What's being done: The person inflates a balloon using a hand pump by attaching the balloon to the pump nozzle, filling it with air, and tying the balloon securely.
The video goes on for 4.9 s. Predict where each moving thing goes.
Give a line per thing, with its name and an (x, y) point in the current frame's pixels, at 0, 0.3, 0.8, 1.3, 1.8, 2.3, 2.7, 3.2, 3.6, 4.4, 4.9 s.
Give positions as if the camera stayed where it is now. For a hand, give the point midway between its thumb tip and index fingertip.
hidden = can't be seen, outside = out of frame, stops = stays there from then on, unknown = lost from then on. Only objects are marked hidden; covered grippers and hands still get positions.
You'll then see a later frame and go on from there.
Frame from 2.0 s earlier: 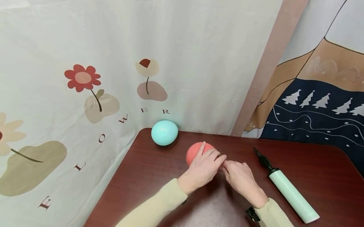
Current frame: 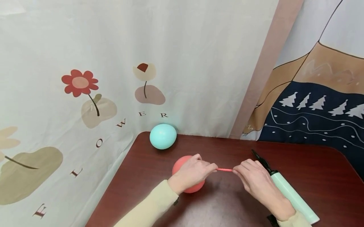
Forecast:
red balloon: (189, 174) (180, 161) (191, 170) (209, 195) (228, 202) (218, 182) (212, 176) (205, 162) (210, 169) (209, 194) (208, 194)
left hand: (207, 172) (194, 160) (204, 166) (227, 185) (227, 170) (216, 154) (219, 157) (217, 159) (217, 163) (212, 168) (214, 171)
right hand: (228, 173) (243, 177) (255, 160) (244, 138) (229, 151) (223, 163) (219, 169) (217, 172) (219, 168) (217, 164) (214, 169)

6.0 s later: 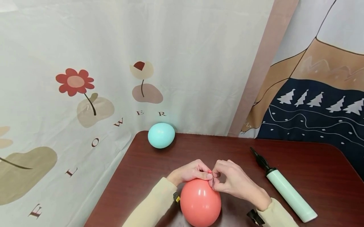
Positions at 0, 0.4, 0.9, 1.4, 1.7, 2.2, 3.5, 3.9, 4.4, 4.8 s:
red balloon: (201, 202) (200, 202) (204, 199) (206, 200) (213, 197) (220, 193) (209, 193) (206, 195) (207, 194) (204, 196)
left hand: (208, 181) (210, 183) (214, 181) (218, 179) (219, 176) (215, 166) (210, 167) stops
right hand: (210, 182) (212, 186) (216, 180) (222, 173) (225, 162) (225, 158) (222, 160) (221, 161) stops

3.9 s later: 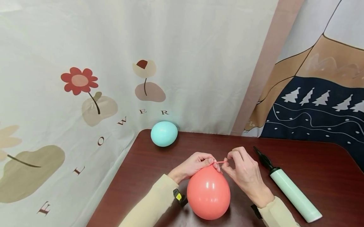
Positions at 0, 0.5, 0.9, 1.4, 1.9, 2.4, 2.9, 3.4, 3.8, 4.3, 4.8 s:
red balloon: (209, 194) (209, 193) (207, 194) (206, 196) (210, 196) (222, 189) (222, 183) (219, 173) (221, 177) (221, 167) (215, 157)
left hand: (212, 166) (214, 164) (214, 166) (213, 167) (214, 173) (215, 170) (217, 158) (213, 156) (213, 155) (207, 147) (193, 145)
right hand: (224, 160) (223, 159) (222, 159) (222, 158) (222, 155) (223, 155) (223, 154) (218, 160) (216, 159) (218, 163) (217, 149)

